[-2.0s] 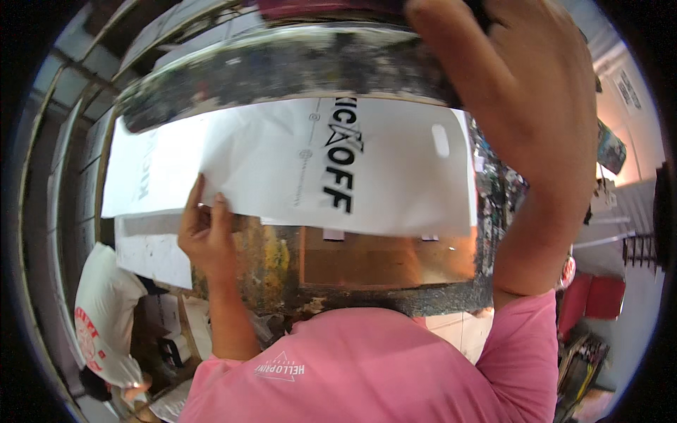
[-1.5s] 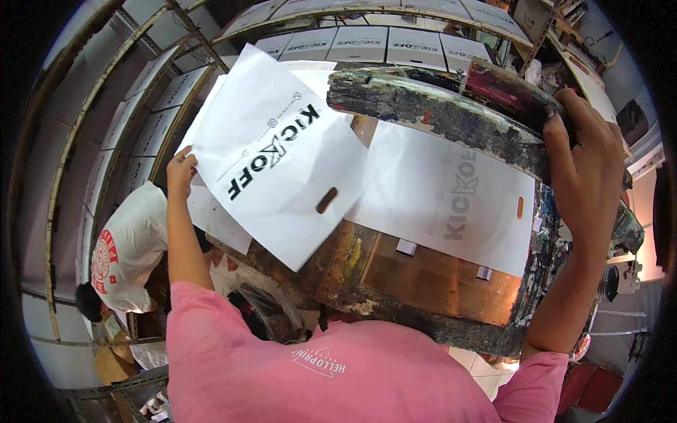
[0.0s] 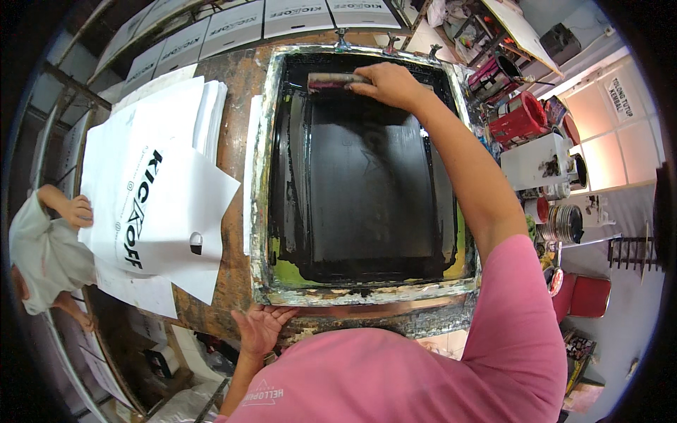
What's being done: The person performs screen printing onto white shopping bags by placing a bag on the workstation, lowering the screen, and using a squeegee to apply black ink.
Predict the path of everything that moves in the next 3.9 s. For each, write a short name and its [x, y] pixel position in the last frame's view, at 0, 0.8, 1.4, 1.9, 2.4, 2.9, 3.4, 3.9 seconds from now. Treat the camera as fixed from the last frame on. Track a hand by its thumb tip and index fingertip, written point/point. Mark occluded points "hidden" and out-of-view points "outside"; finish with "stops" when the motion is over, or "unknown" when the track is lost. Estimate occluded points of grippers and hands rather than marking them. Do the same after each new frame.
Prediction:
ink-stained screen printing frame: [365, 174] [381, 181] [359, 128] [347, 108] [370, 105] [379, 124] [367, 174] [367, 174]
wooden squeegee: [368, 84] [393, 285] [477, 134] [496, 97] [460, 87] [446, 170] [375, 275] [372, 100]
white KICKOFF plastic bag: [356, 201] [356, 201] [356, 201] [363, 199] [199, 237] [157, 218] stops
left hand: [227, 309]/[271, 294] [203, 321]/[260, 301] [318, 272]/[274, 233] [264, 224]/[241, 199] [89, 243]/[79, 221] [171, 303]/[181, 223] [232, 286]/[275, 283] [229, 313]/[271, 299]
right hand: [351, 89]/[357, 80] [379, 296]/[399, 276] [522, 150]/[540, 160] [587, 115]/[575, 146] [522, 123]/[526, 55] [457, 192]/[519, 75] [362, 290]/[364, 266] [351, 105]/[362, 93]

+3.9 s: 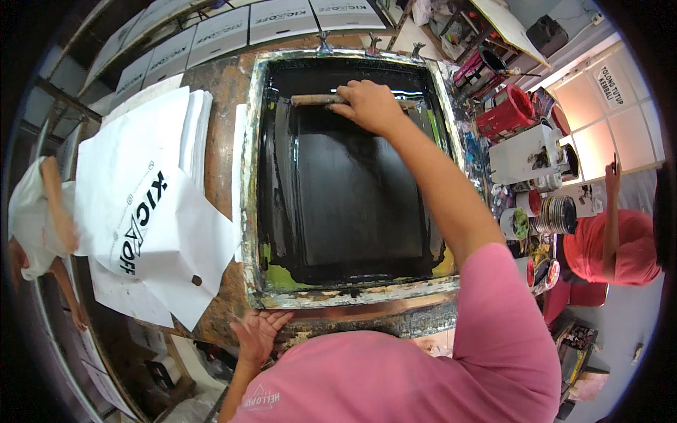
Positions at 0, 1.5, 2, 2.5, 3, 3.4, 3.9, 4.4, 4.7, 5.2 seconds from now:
ink-stained screen printing frame: [354, 174] [323, 116] [303, 71] [333, 79] [336, 99] [348, 130] [354, 178] [354, 178] [354, 178] [371, 197]
wooden squeegee: [354, 102] [398, 100] [409, 22] [425, 49] [415, 58] [394, 169] [365, 276] [350, 100] [353, 98] [381, 286]
white KICKOFF plastic bag: [345, 253] [345, 253] [345, 253] [336, 205] [172, 205] [125, 212] stops
left hand: [225, 321]/[266, 305] [301, 275]/[253, 243] [321, 276]/[269, 242] [256, 228]/[235, 203] [94, 253]/[80, 231] [199, 368]/[187, 260] [229, 303]/[276, 291] [229, 323]/[267, 311] [227, 325]/[261, 307] [204, 335]/[257, 304]
right hand: [333, 108]/[344, 96] [461, 124]/[501, 122] [490, 58]/[483, 8] [474, 73]/[491, 53] [496, 94]/[505, 32] [438, 195]/[472, 81] [354, 293]/[353, 269] [332, 109]/[342, 97] [332, 104]/[341, 92] [368, 299]/[387, 278]

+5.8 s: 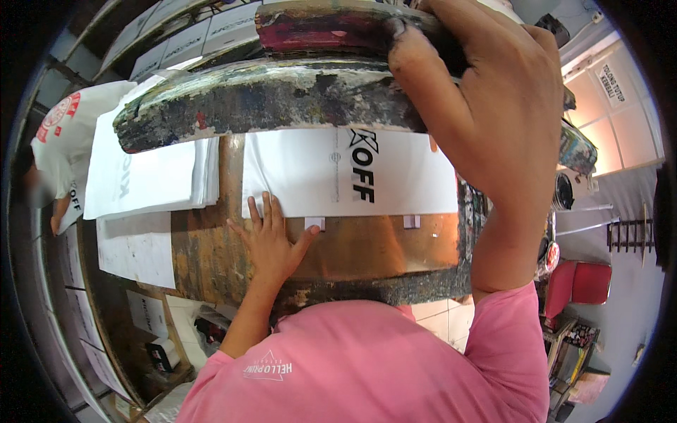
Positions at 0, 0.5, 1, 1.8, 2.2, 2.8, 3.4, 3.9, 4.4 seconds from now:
ink-stained screen printing frame: [344, 93] [337, 60] [334, 57] [358, 144] [358, 144] [358, 144] [367, 96] [328, 32] [343, 51]
wooden squeegee: [376, 32] outside [378, 13] [364, 224] [358, 85] [371, 150] [394, 66] outside outside
white KICKOFF plastic bag: [349, 171] [331, 149] [165, 167] [155, 164] [155, 164] [155, 164] [155, 164] [155, 164] hidden
white KICKOFF plastic bag: hidden [306, 181] [306, 181] [306, 181] [306, 181] [306, 181] [306, 181] [339, 137] [246, 166]
left hand: [314, 229]/[270, 196] [227, 178]/[208, 153] [94, 216]/[86, 199] [235, 255]/[278, 256] [236, 272]/[274, 266] [229, 272]/[272, 255] [302, 215]/[263, 176] [315, 183]/[281, 155] [138, 204]/[121, 183]
right hand: [406, 40]/[439, 35] outside [421, 18]/[447, 3] [352, 242]/[351, 215] [340, 94]/[348, 83] [352, 159]/[364, 144] [400, 74]/[441, 76] outside [442, 9]/outside

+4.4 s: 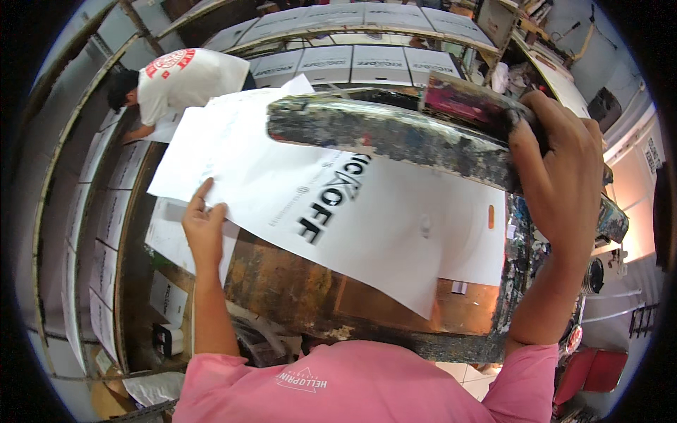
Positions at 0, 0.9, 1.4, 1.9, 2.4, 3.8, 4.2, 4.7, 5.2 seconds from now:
ink-stained screen printing frame: [439, 132] [433, 211] [426, 210] [426, 210] [442, 208] [435, 132] [444, 127] [427, 207] [424, 209]
wooden squeegee: [497, 111] [428, 289] [429, 195] [439, 151] [436, 283] [500, 111] [495, 119] [424, 291] [435, 164]
white KICKOFF plastic bag: [333, 206] [239, 182] [239, 182] [239, 182] [239, 182] hidden hidden hidden hidden
white KICKOFF plastic bag: [471, 233] hidden hidden hidden hidden [300, 190] [242, 170] stops
left hand: [222, 204]/[210, 179] [289, 283]/[339, 281] [301, 292]/[330, 297] [289, 293]/[329, 291] [262, 289]/[329, 283] [194, 191]/[185, 173] [178, 159]/[162, 146] [291, 274]/[339, 284] [280, 293]/[327, 297]
right hand: [522, 128]/[529, 106] [418, 299]/[426, 275] [415, 202]/[420, 186] [421, 152]/[430, 145] [425, 294]/[442, 273] [525, 130]/[533, 102] [523, 138]/[535, 97] [414, 304]/[421, 283] [419, 172]/[428, 164]

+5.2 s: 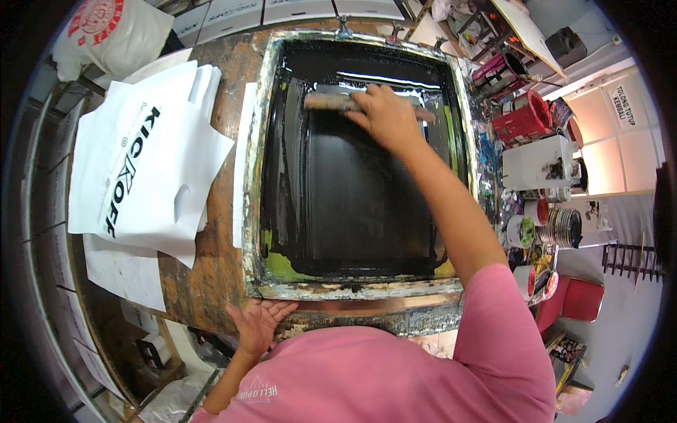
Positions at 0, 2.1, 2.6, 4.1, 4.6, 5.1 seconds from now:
ink-stained screen printing frame: [362, 164] [345, 79] [398, 114] [368, 171] [407, 201] [362, 101]
wooden squeegee: [368, 106] [526, 15] [509, 68] [378, 138] [432, 263] [520, 41]
white KICKOFF plastic bag: hidden [295, 196] [131, 195] stops
left hand: [219, 306]/[271, 292] [189, 230]/[164, 202] [75, 188]/[52, 179] [228, 300]/[272, 287] [176, 341]/[229, 292] [315, 264]/[265, 228]
right hand: [349, 119]/[359, 106] [593, 73]/[567, 24] [562, 122]/[589, 35] [355, 146]/[367, 129] [410, 276]/[447, 251] [593, 94]/[573, 40]

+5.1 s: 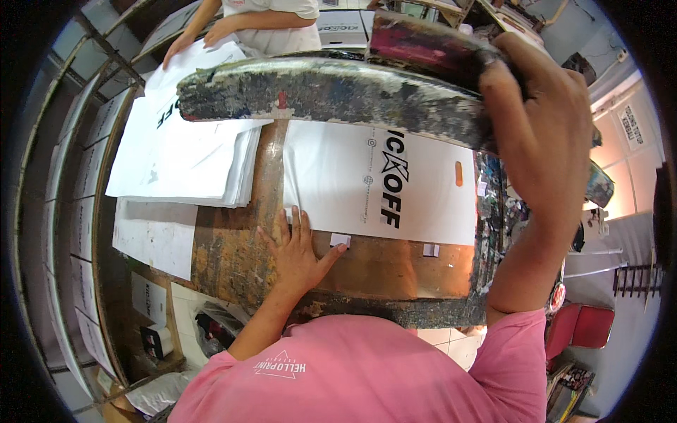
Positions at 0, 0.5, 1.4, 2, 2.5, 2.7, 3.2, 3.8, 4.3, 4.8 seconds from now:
ink-stained screen printing frame: [391, 93] [404, 67] [407, 63] [405, 80] [391, 78] [403, 81] [394, 171] [389, 170] [389, 170] [400, 175]
wooden squeegee: [460, 53] hidden hidden [469, 40] [479, 34] [463, 49] [398, 258] [398, 111] [398, 102] [411, 252]
white KICKOFF plastic bag: [379, 182] [391, 167] [392, 183] [308, 155] [190, 152] [257, 30] stops
left hand: [340, 248]/[300, 212] [340, 223]/[308, 197] [300, 160]/[294, 159] [165, 126]/[169, 127] [98, 156]/[94, 160] [153, 121]/[148, 112] [256, 252]/[307, 259] [258, 272]/[300, 276] [249, 277]/[296, 269] [247, 269]/[299, 263]
right hand: [489, 63]/[499, 46] [499, 37]/[506, 61] [490, 33]/[499, 69] [505, 48]/[509, 36] [514, 47]/[512, 25] [492, 41]/[505, 51] [385, 270]/[387, 246] [381, 115]/[389, 107] [378, 105]/[387, 98] [391, 257]/[407, 241]

